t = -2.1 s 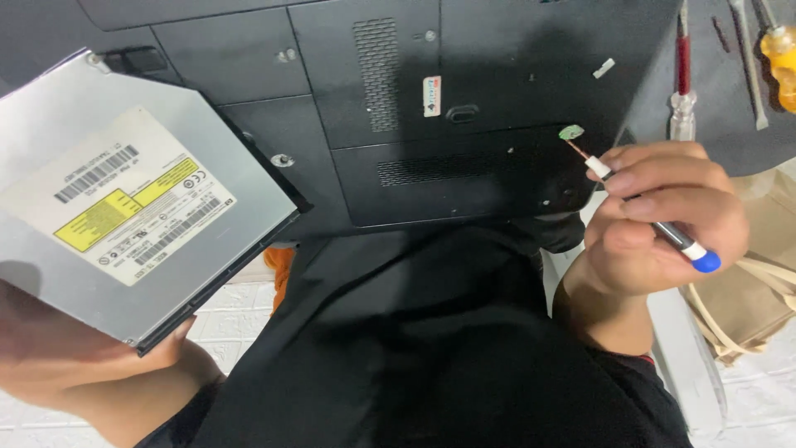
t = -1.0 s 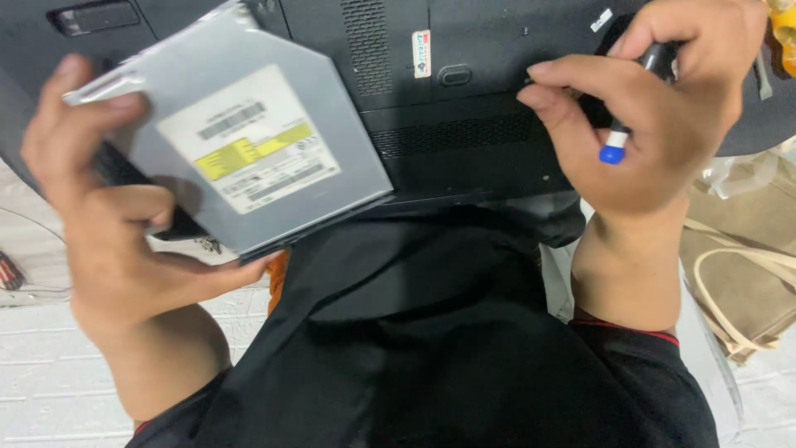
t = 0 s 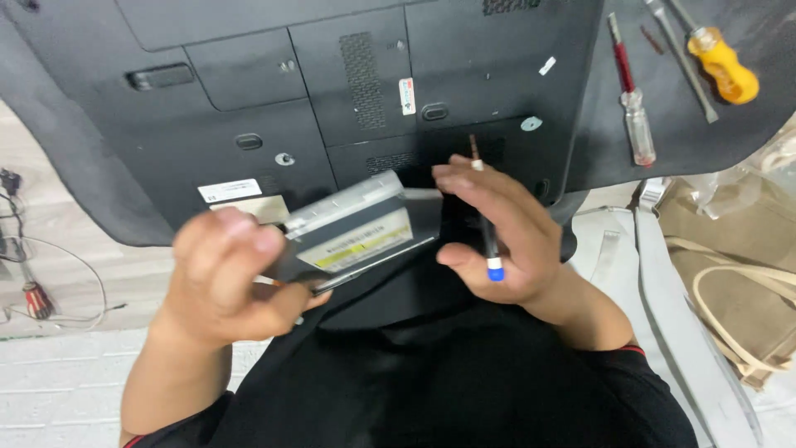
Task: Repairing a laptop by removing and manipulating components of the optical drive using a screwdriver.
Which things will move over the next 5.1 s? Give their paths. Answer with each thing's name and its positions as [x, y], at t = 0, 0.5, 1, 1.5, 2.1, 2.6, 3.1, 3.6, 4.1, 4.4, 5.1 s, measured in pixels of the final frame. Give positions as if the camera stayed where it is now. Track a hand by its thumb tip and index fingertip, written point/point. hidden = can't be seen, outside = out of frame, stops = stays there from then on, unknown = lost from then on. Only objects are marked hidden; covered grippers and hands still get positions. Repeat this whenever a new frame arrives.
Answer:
silver optical drive: [351, 234] [369, 271] [396, 284] [420, 280] [403, 269] [388, 248] [367, 274] [354, 249] [350, 256] [340, 260] [332, 237]
blue-capped precision screwdriver: [486, 218] [481, 249] [505, 251] [505, 246] [511, 239] [501, 224] [482, 316] [452, 316] [430, 322] [456, 340] [463, 316]
small metal drive bracket: [298, 320] [260, 413] [370, 383] [369, 360] [369, 332] [365, 300] [356, 337] [354, 341] [346, 348] [340, 353] [347, 318]
left hand: [319, 293]/[307, 282] outside/[265, 380] [349, 358]/[377, 340] [357, 326]/[375, 318] [383, 324]/[374, 345] [367, 284]/[368, 291] [354, 315]/[351, 335] [322, 373]/[347, 335] [313, 372]/[329, 347] [294, 378]/[317, 339] [349, 331]/[328, 313]
right hand: [441, 254]/[457, 181] [441, 266]/[451, 230] [473, 265]/[473, 244] [468, 261]/[474, 244] [485, 262]/[472, 239] [448, 229]/[460, 227] [388, 343]/[382, 322] [353, 338]/[373, 323] [344, 341]/[360, 335] [356, 359]/[367, 349] [371, 347]/[363, 316]

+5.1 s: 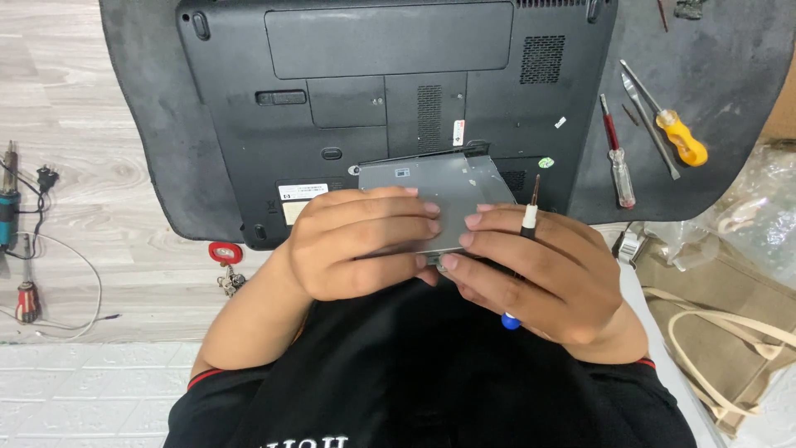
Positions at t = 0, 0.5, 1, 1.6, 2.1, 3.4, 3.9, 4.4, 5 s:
silver optical drive: [433, 205] [434, 200] [434, 197] [434, 195] [435, 195] [421, 189] [423, 200] stops
blue-capped precision screwdriver: [522, 256] [521, 249] [521, 246] [520, 243] [522, 239] [454, 250] [495, 249] [501, 244] [505, 238]
small metal drive bracket: [437, 263] [435, 259] [438, 259] [439, 258] [439, 258] hidden [423, 253] [428, 252] [433, 251]
left hand: [433, 275]/[422, 259] [428, 265]/[416, 259] [432, 262]/[426, 259] [431, 263]/[427, 259] [433, 264]/[425, 258] [404, 251]/[411, 253] [420, 271]/[405, 249] [420, 264]/[415, 257] [427, 262]/[419, 253]
right hand: [456, 279]/[449, 260] [452, 269]/[449, 258] [450, 270]/[449, 254] [452, 267]/[449, 254] [450, 263]/[447, 250] [430, 288]/[432, 261] [441, 257]/[451, 250] [443, 256]/[448, 250] [448, 258]/[447, 244]

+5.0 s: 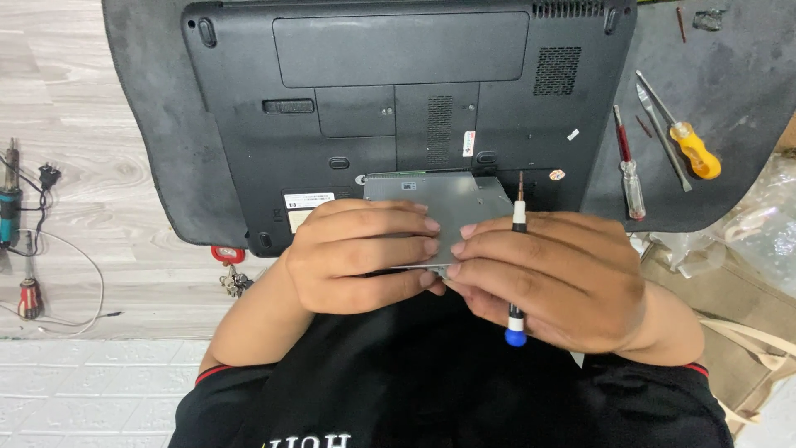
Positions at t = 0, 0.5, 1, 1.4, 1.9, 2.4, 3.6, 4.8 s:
silver optical drive: [438, 220] [440, 219] [439, 218] [440, 217] [437, 218] [439, 218] [455, 223] [458, 215]
blue-capped precision screwdriver: [517, 264] [532, 256] [533, 259] [533, 261] [527, 254] [528, 246] [681, 212] [604, 156]
right hand: [458, 282]/[457, 267] [474, 280]/[466, 265] [478, 296]/[472, 272] [477, 295]/[472, 270] [469, 283]/[464, 266] [460, 276]/[469, 263] [751, 273]/[648, 229] [582, 141]/[629, 163]

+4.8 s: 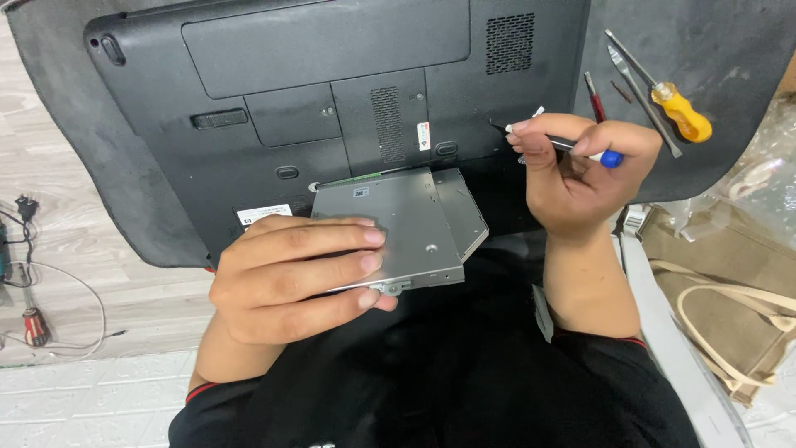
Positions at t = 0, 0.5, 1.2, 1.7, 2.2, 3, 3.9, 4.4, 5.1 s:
silver optical drive: [396, 231] [396, 230] [380, 242] [370, 244] [367, 252] [365, 254] [383, 281] [384, 258] [345, 271]
blue-capped precision screwdriver: [560, 143] [574, 141] [535, 352] [587, 316] [578, 137] [537, 166] [463, 203] [461, 214] [498, 205]
small metal drive bracket: [392, 287] [393, 287] [395, 291] [388, 296] [377, 319] [375, 331] [457, 359] [436, 352] [404, 340]
tiny black screw: [491, 122] [499, 120] [419, 311] hidden hidden hidden hidden hidden hidden
left hand: [391, 302]/[369, 294] [394, 301]/[369, 293] [389, 308]/[369, 300] [382, 307]/[360, 304] [371, 327]/[347, 326] [340, 336]/[351, 335] [408, 359]/[431, 358] [428, 305]/[440, 302] [355, 382]/[378, 355]
right hand: [535, 129]/[587, 150] [553, 126]/[608, 150] [554, 366]/[537, 357] [616, 329]/[630, 332] [591, 129]/[626, 120] [543, 161]/[577, 156] [477, 198]/[428, 174] [478, 207]/[431, 185] [469, 186]/[467, 181]

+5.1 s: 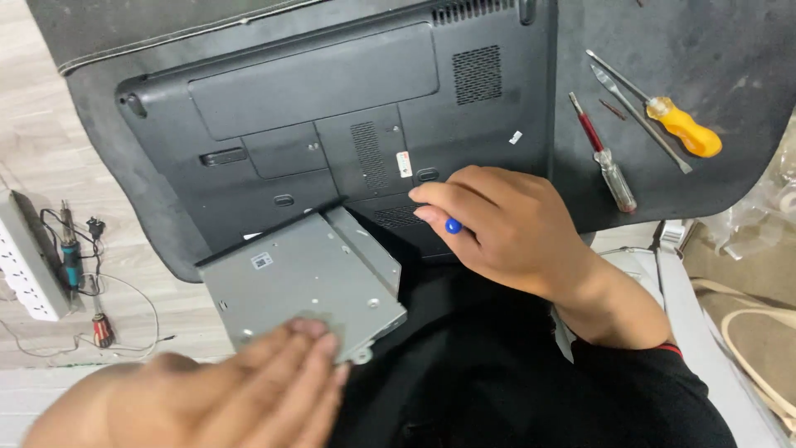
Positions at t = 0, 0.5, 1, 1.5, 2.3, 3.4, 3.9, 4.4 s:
silver optical drive: [305, 286] [211, 220] [206, 193] [214, 191] [214, 191] [215, 191] [216, 195] [204, 199]
blue-capped precision screwdriver: [456, 221] [429, 255] [406, 241] [400, 237] [433, 243] [396, 238] [445, 250] [389, 226]
tiny black screw: hidden hidden [355, 193] [355, 193] [355, 193] [355, 193] [349, 198] [343, 204]
left hand: [307, 393]/[332, 368] [185, 275]/[137, 286] [183, 239]/[137, 242] [187, 235]/[142, 242] [189, 238]/[145, 243] [192, 237]/[145, 242] [196, 244]/[153, 251] [187, 247]/[145, 254]
right hand: [428, 202]/[424, 198] [419, 278]/[417, 266] [393, 257]/[389, 255] [386, 242]/[381, 246] [422, 246]/[426, 252] [383, 245]/[379, 247] [445, 255]/[449, 259] [369, 195]/[357, 198]

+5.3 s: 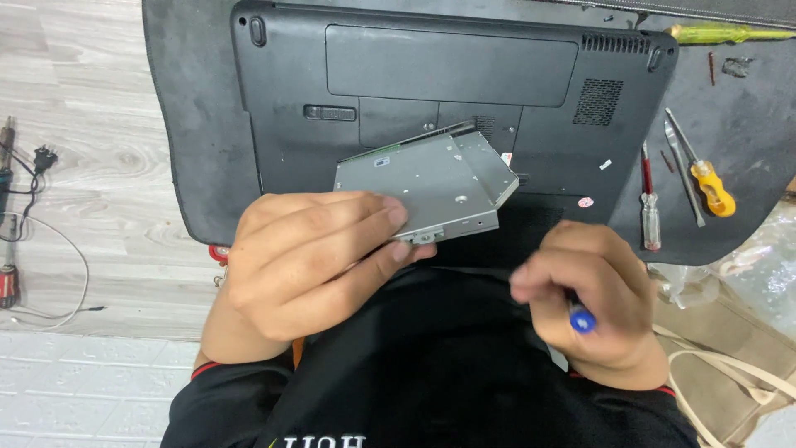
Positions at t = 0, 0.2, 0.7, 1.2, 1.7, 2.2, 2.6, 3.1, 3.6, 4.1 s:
silver optical drive: [423, 189] [422, 191] [406, 191] [397, 188] [390, 186] [390, 196] [390, 193] [399, 193] stops
blue-capped precision screwdriver: [575, 307] [564, 326] [470, 318] [473, 298] [470, 300] [483, 303] [500, 274] [649, 315] [463, 318] [455, 318]
left hand: [418, 247]/[397, 245] [417, 248]/[397, 247] [384, 245]/[392, 243] [374, 251]/[385, 242] [386, 237]/[379, 235] [395, 247]/[393, 227] [403, 236]/[393, 227] [404, 229]/[395, 221] [398, 245]/[398, 225] [398, 245]/[398, 224]
right hand: [541, 252]/[521, 271] [517, 249]/[500, 274] [424, 236]/[413, 247] [414, 213]/[411, 226] [418, 212]/[414, 230] [408, 243]/[403, 236] [398, 255]/[408, 230] [693, 414]/[631, 324] [473, 435]/[464, 351] [438, 412]/[442, 348]

